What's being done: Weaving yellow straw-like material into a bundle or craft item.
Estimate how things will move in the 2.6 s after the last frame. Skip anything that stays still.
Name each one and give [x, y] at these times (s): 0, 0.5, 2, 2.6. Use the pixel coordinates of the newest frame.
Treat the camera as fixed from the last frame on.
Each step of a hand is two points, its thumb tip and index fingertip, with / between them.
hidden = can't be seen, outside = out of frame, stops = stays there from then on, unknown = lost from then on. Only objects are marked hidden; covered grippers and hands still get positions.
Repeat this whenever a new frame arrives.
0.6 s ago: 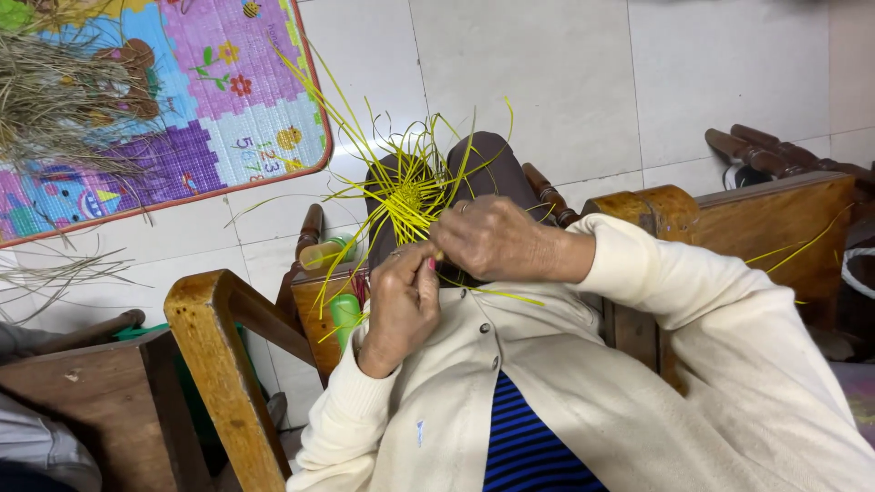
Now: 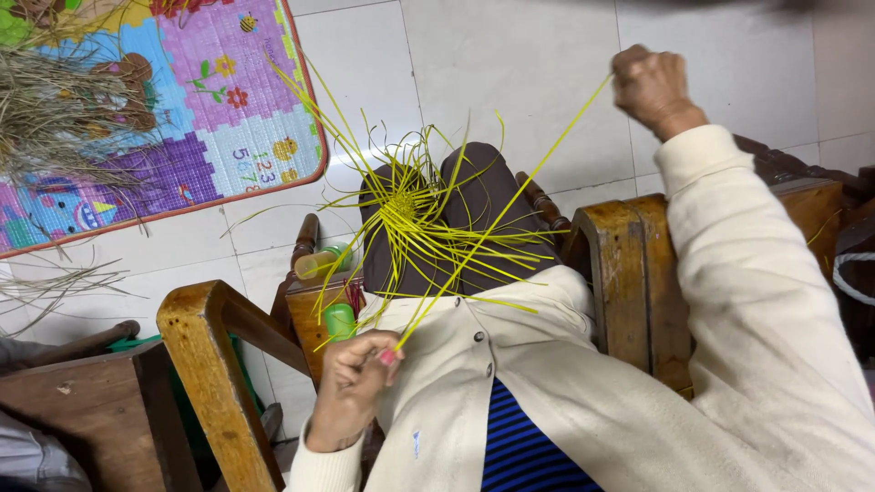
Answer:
long yellow straw strand: [503, 213] [454, 252] [495, 144] [508, 146]
left hand: [392, 351]/[405, 359] [441, 291]/[444, 292] [457, 227]/[464, 224] [423, 292]/[432, 289]
right hand: [630, 72]/[628, 82] [470, 228]/[457, 216] [475, 177]/[475, 170] [557, 58]/[561, 58]

